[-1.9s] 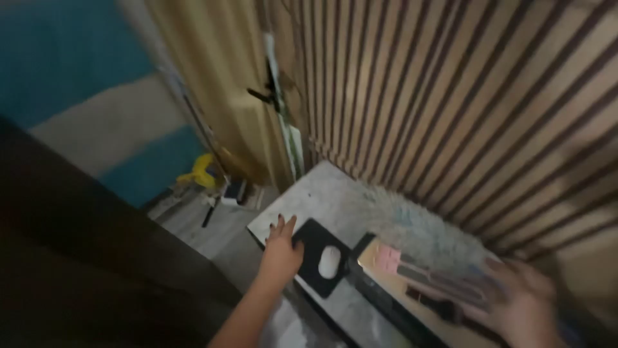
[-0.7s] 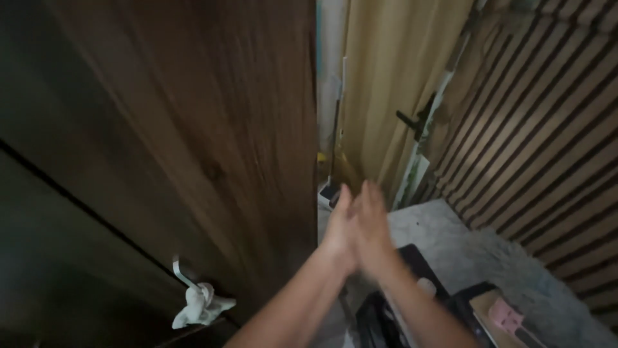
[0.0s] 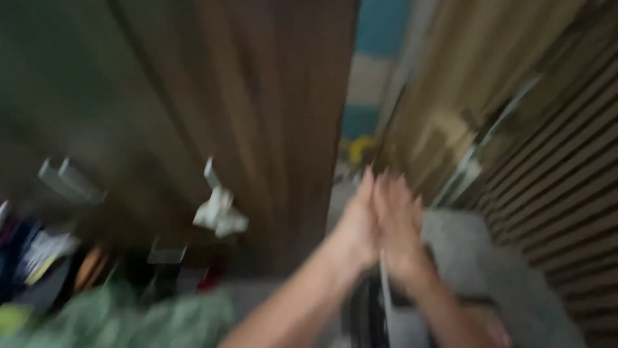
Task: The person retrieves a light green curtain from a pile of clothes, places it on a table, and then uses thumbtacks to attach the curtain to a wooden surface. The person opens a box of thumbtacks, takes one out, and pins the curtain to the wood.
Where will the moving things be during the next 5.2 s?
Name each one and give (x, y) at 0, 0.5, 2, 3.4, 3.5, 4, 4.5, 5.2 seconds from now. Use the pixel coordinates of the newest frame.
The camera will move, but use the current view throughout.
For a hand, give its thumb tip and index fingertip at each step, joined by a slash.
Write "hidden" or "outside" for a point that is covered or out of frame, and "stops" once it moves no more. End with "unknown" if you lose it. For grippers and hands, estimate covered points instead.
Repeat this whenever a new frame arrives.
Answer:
light green curtain with blue eyelets: (135, 321) (135, 321) outside (186, 293) (188, 292) (163, 284) (174, 268) (364, 148)
navy dotted bra: hidden hidden hidden (130, 271) (124, 276) outside outside hidden
left hand: (361, 178)/(389, 178) (166, 245)/(167, 245) outside (161, 298)/(154, 288) (157, 290)/(158, 283) outside (171, 295)/(150, 238) (362, 101)/(364, 53)
right hand: (376, 218)/(374, 181) (270, 226)/(269, 221) (150, 275)/(152, 268) (224, 267)/(223, 260) (225, 259)/(226, 251) (208, 241)/(204, 226) (222, 248)/(222, 215) (431, 165)/(484, 80)

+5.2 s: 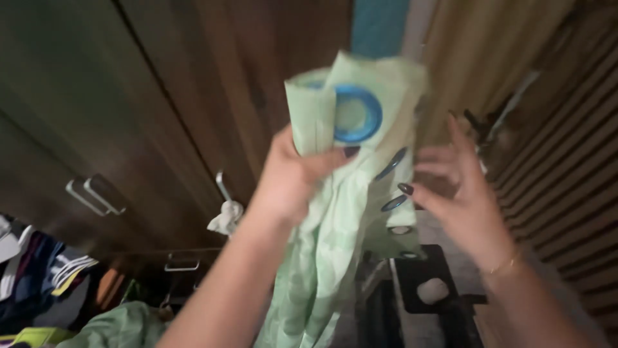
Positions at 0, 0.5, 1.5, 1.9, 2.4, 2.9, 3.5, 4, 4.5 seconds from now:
light green curtain with blue eyelets: (338, 198) (408, 212) outside outside outside outside outside outside outside
left hand: (343, 153)/(341, 117) (366, 177)/(382, 140) (406, 307)/(408, 313) (454, 316)/(447, 329) outside outside outside outside outside
right hand: (409, 190)/(440, 120) (471, 206)/(462, 208) outside outside outside outside outside outside unknown

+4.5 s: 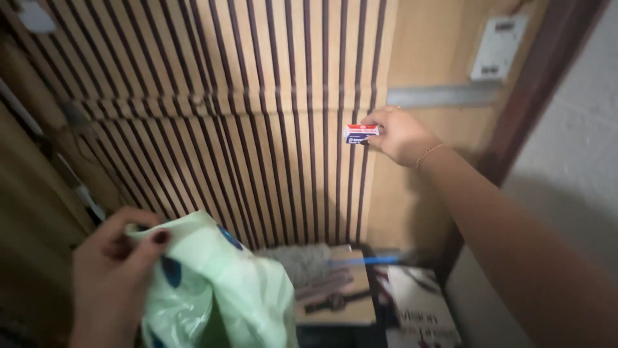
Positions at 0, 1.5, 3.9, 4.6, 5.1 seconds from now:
light green curtain with blue eyelets: (220, 290) (388, 269) outside (169, 340) outside
small red, white and blue thumbtack box: (361, 133) (419, 167) outside (84, 236) (153, 245)
thin black stick-like tool: hidden hidden (328, 317) (418, 205) (336, 201)
left hand: (161, 238)/(160, 234) (403, 165)/(422, 171) outside (68, 229)/(102, 223) (139, 244)/(163, 238)
right hand: (367, 143)/(363, 127) (417, 178)/(443, 134) (344, 323)/(341, 313) (453, 209)/(450, 206) (356, 209)/(354, 206)

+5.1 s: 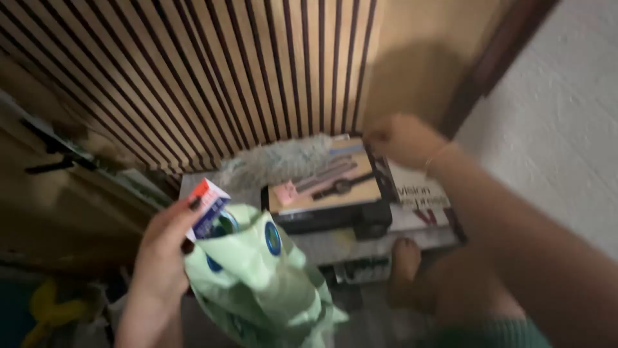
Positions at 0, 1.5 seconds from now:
light green curtain with blue eyelets: (261, 285) (197, 309)
small red, white and blue thumbtack box: (206, 208) (174, 273)
left hand: (195, 210)/(212, 200) (106, 184)/(144, 197)
right hand: (374, 142)/(370, 138) (195, 290)/(159, 270)

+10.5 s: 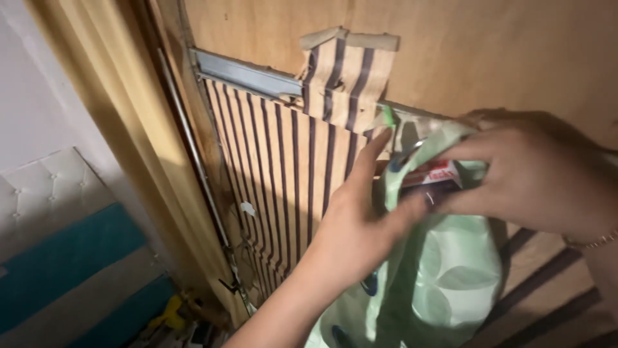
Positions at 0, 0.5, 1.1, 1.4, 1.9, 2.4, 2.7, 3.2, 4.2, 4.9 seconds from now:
light green curtain with blue eyelets: (439, 266) (435, 262) (457, 257) (449, 250) (434, 243) (424, 253) (425, 254) (413, 249) (398, 239) hidden
small red, white and blue thumbtack box: (432, 182) (423, 172) (424, 164) (420, 159) (402, 144) (391, 152) (382, 147) (379, 152) (373, 159) outside
left hand: (421, 200)/(377, 131) (385, 127)/(416, 122) (386, 160)/(368, 146) (387, 160)/(377, 168) (384, 124)/(370, 117) (377, 138)/(382, 130) (360, 160)/(369, 126) (366, 170)/(359, 135) (353, 180)/(350, 143) outside
right hand: (438, 206)/(435, 176) (438, 203)/(419, 156) (427, 200)/(423, 150) (429, 183)/(421, 138) (429, 182)/(419, 126) (428, 165)/(412, 146) (427, 159)/(421, 144) (430, 154)/(414, 146) (432, 159)/(415, 134) unknown

